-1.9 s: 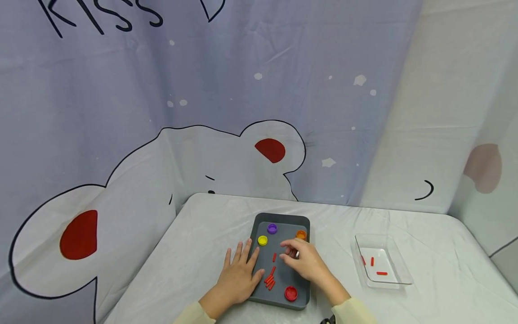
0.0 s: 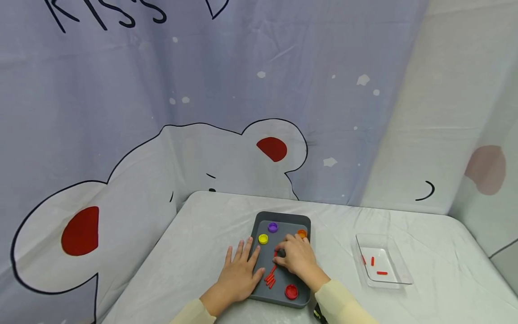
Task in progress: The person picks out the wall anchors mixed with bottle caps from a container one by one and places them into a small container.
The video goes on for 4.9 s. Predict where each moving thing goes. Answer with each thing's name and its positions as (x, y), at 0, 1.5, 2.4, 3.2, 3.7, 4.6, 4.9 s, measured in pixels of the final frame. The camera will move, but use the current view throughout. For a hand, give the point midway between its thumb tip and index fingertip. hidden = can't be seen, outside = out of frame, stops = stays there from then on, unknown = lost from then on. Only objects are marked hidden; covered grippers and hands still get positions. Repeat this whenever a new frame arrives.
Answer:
red wall anchor: (276, 255) (303, 246) (354, 243) (387, 248) (385, 266) stops
right hand: (272, 254) (299, 246) (350, 243) (381, 248) (385, 247) (344, 244) (328, 245)

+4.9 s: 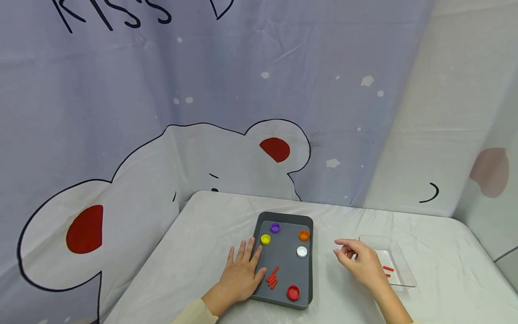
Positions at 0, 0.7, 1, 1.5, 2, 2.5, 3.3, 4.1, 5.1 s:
right hand: (331, 246) (298, 251) (287, 255) (274, 261) (275, 269) (274, 266) (275, 262) (273, 265) (269, 269)

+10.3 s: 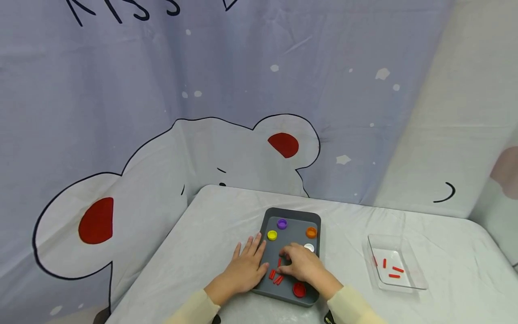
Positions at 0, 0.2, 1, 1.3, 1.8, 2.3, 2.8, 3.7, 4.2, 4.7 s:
red wall anchor: (280, 263) (280, 263) (279, 261) (279, 260) (283, 254) (308, 248) (357, 246) (397, 245) (391, 250) (385, 254)
right hand: (276, 263) (275, 263) (277, 261) (279, 260) (281, 254) (306, 248) (354, 246) (394, 245) (367, 243) (322, 255)

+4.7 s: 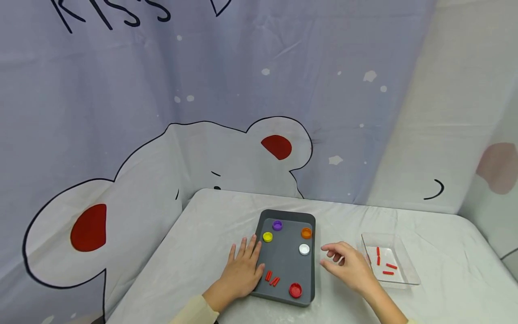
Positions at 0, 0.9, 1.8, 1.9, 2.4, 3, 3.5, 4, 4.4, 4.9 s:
red wall anchor: (276, 281) (276, 281) (276, 281) (276, 281) (277, 280) (279, 277) (281, 271) (281, 270) stops
right hand: (317, 254) (284, 270) (273, 281) (273, 282) (273, 281) (277, 276) (277, 271) stops

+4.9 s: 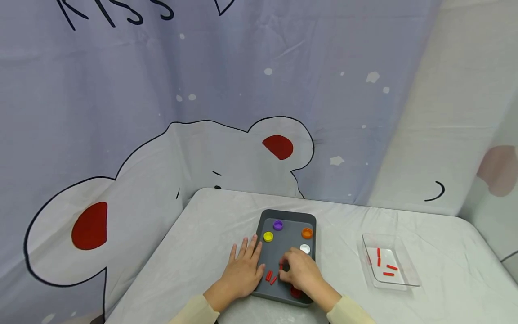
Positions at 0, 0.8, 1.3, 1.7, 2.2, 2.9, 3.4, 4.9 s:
red wall anchor: (281, 266) (319, 253) (354, 247) (383, 242) (394, 242) (393, 254) (392, 264) (392, 264)
right hand: (278, 267) (313, 253) (347, 247) (377, 243) (388, 241) (367, 244) (334, 250) (277, 271)

